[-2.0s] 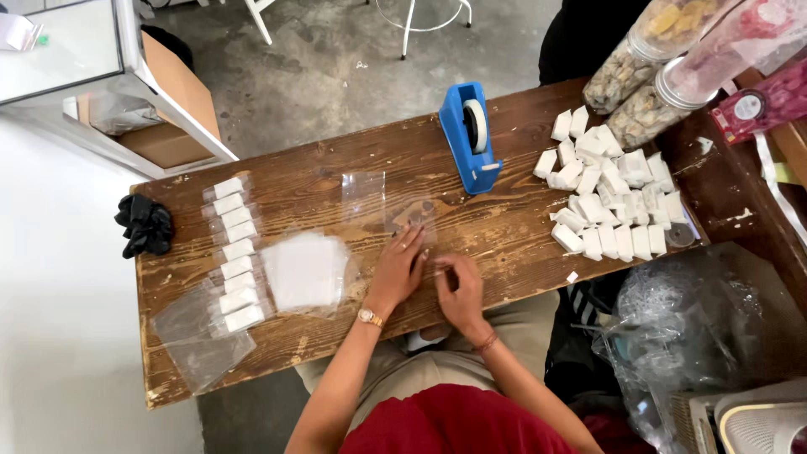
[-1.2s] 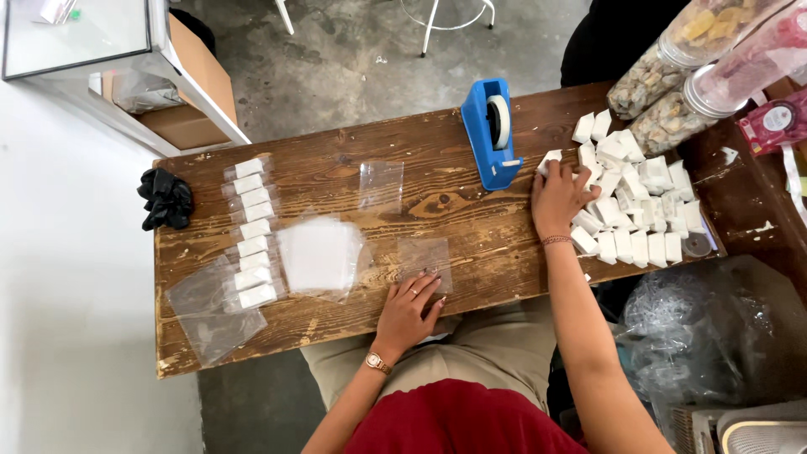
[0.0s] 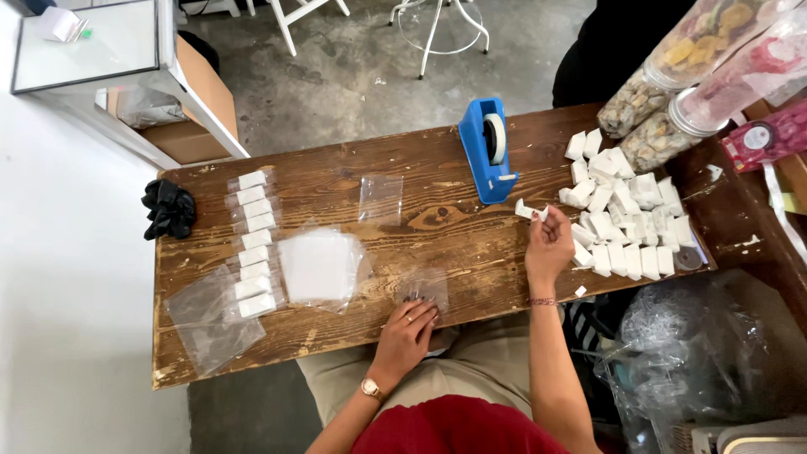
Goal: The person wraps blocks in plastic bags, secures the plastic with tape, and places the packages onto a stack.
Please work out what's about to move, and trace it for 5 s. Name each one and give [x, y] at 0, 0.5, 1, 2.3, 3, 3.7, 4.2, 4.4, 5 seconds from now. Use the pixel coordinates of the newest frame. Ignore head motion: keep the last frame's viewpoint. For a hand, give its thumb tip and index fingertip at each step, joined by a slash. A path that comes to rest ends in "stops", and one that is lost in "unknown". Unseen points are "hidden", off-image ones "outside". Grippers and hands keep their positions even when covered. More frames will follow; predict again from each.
white block: [528, 211] [428, 265] stops
clear plastic bag: [422, 290] [421, 271] [424, 276] [426, 265] stops
left hand: [434, 321]/[437, 311] [438, 301]/[441, 292] [431, 299]/[412, 270] [427, 291]/[430, 269] [422, 281]/[430, 273] [436, 289]/[430, 269] [423, 269]/[424, 259] stops
right hand: [540, 216]/[548, 210] [445, 265]/[444, 253] [434, 281]/[435, 277] [438, 294]/[436, 277] [434, 291]/[435, 276] [438, 279]/[434, 276] [436, 269]/[441, 268] [435, 268]/[442, 265] [438, 262]/[445, 249]

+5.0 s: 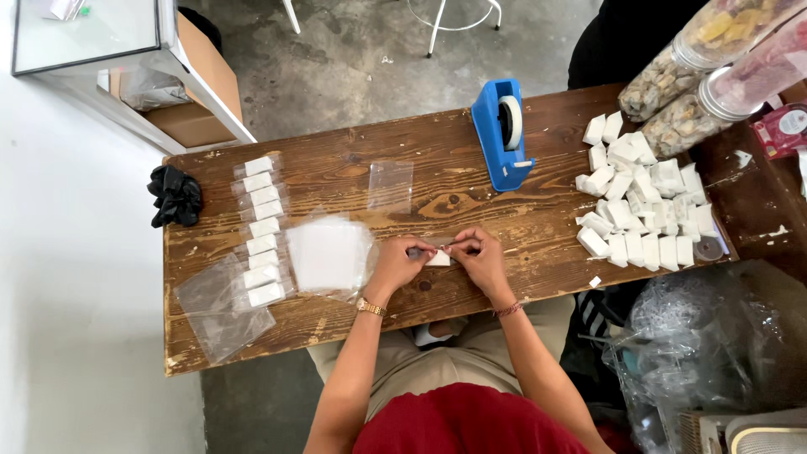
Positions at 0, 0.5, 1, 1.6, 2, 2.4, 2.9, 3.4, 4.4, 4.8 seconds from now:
white block: [438, 259] [438, 259] [438, 260] [438, 261] [437, 263] [437, 266] [436, 266] [434, 267] [436, 273] [435, 274]
clear plastic bag: [436, 252] [436, 253] [437, 255] [435, 255] [436, 258] [435, 258] [437, 259] [437, 259] [436, 269] [435, 271]
left hand: [433, 257]/[436, 249] [437, 258]/[439, 250] [436, 259]/[438, 251] [438, 259]/[432, 225] [439, 259]/[438, 251] [436, 261]/[438, 254] [436, 263]/[438, 256] [435, 264]/[435, 257] [433, 272]/[435, 268] [434, 273]/[434, 268]
right hand: [446, 251]/[455, 238] [445, 253]/[451, 241] [444, 244]/[447, 222] [445, 249]/[444, 243] [453, 248]/[456, 235] [448, 256]/[451, 252] [457, 274]/[453, 245] [455, 271]/[454, 247] [443, 258]/[442, 256] [438, 254]/[438, 251]

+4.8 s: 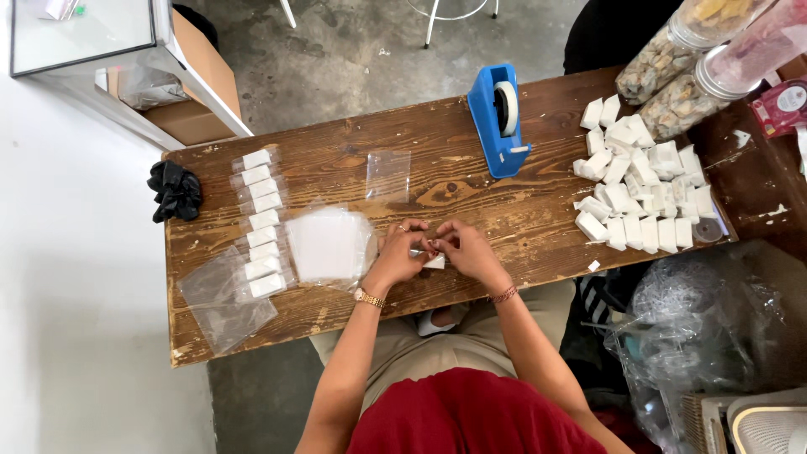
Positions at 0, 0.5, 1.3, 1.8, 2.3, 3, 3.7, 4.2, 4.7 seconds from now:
piece of clear tape: hidden hidden hidden hidden hidden [521, 160] [463, 207] [434, 246] [431, 246]
left hand: [433, 259]/[432, 254] [432, 253]/[434, 246] [432, 243]/[431, 244] [433, 258]/[434, 260] [420, 263]/[424, 250] [424, 257]/[427, 251] [426, 256]/[429, 246] [428, 252]/[428, 249] [423, 248]/[426, 254]
right hand: [436, 241]/[436, 238] [438, 246]/[435, 245] [438, 261]/[438, 237] [437, 256]/[438, 242] [466, 210]/[468, 197] [521, 167]/[519, 172] [475, 202]/[470, 203] [436, 245]/[443, 255] [431, 251]/[442, 255]

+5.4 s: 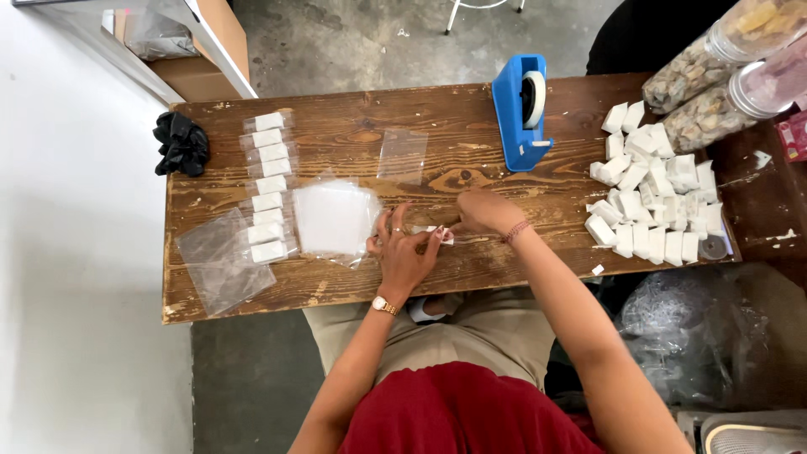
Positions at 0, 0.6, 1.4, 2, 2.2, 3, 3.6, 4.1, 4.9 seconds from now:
left hand: [436, 235]/[433, 243] [440, 241]/[435, 239] [438, 235]/[436, 234] [437, 235]/[433, 232] [436, 235]/[434, 233] [442, 244]/[441, 228] [440, 252]/[444, 247] [444, 250]/[447, 235] [447, 249]/[446, 236]

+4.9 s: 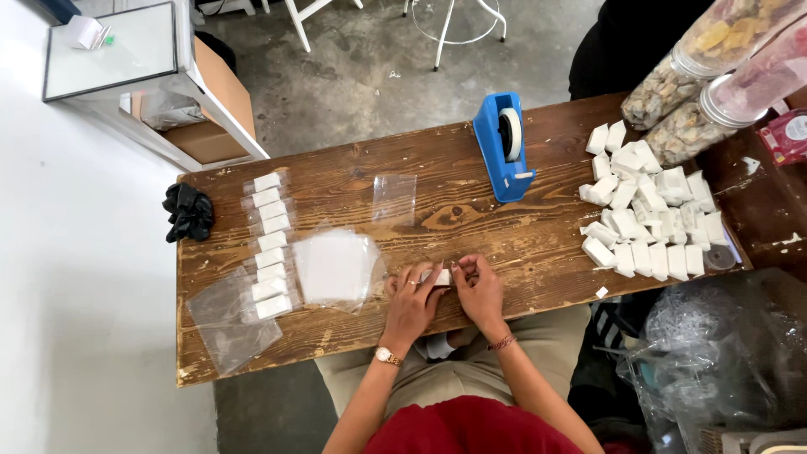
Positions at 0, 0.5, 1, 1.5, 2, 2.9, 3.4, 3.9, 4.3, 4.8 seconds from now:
white block: [440, 276] [434, 277] [439, 273] [440, 274] [439, 277] [410, 277] [429, 298] [259, 266] stops
clear plastic bag: [441, 276] [439, 274] [444, 271] [443, 272] [443, 275] [415, 276] [431, 298] [261, 265] stops
left hand: [444, 286]/[441, 273] [439, 285]/[435, 269] [443, 284]/[444, 273] [441, 284]/[443, 270] [430, 285]/[441, 271] [411, 284]/[413, 267] [434, 300]/[433, 289] [262, 276]/[262, 255] [253, 285]/[266, 265] [285, 269]/[293, 251]
right hand: [456, 267]/[461, 265] [462, 263]/[463, 263] [468, 260]/[465, 262] [463, 264]/[462, 265] [518, 238]/[517, 237] [455, 263]/[454, 262] [447, 266]/[448, 263] [446, 265]/[448, 267] stops

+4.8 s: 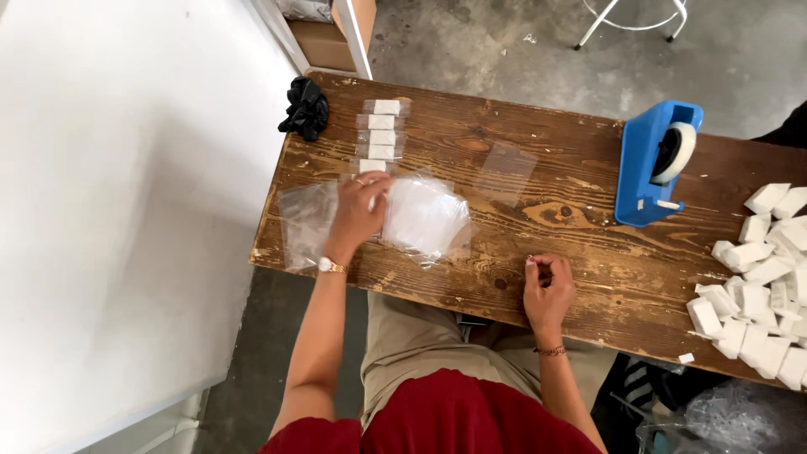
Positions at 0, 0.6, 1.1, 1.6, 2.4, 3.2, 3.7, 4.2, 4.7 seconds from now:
clear plastic bag: [504, 173] [517, 191] [522, 266] [513, 272] [519, 266] [521, 266] stops
white block: [767, 198] [767, 198] [767, 198] [770, 190] [741, 223] [522, 267] [529, 271] stops
left hand: [382, 198]/[396, 184] [525, 224]/[532, 216] [538, 333]/[539, 292] [520, 333]/[532, 300] [520, 324]/[535, 294] [516, 314]/[514, 293] [514, 289]/[517, 260] [514, 301]/[526, 264] [519, 283]/[527, 264]
right hand: [536, 260]/[534, 264] [546, 263]/[548, 263] [736, 236]/[744, 229] [734, 191]/[751, 197] [721, 229]/[773, 240] [527, 280]/[535, 276] [532, 281]/[539, 278] [542, 309]/[538, 274] [539, 287]/[538, 279]

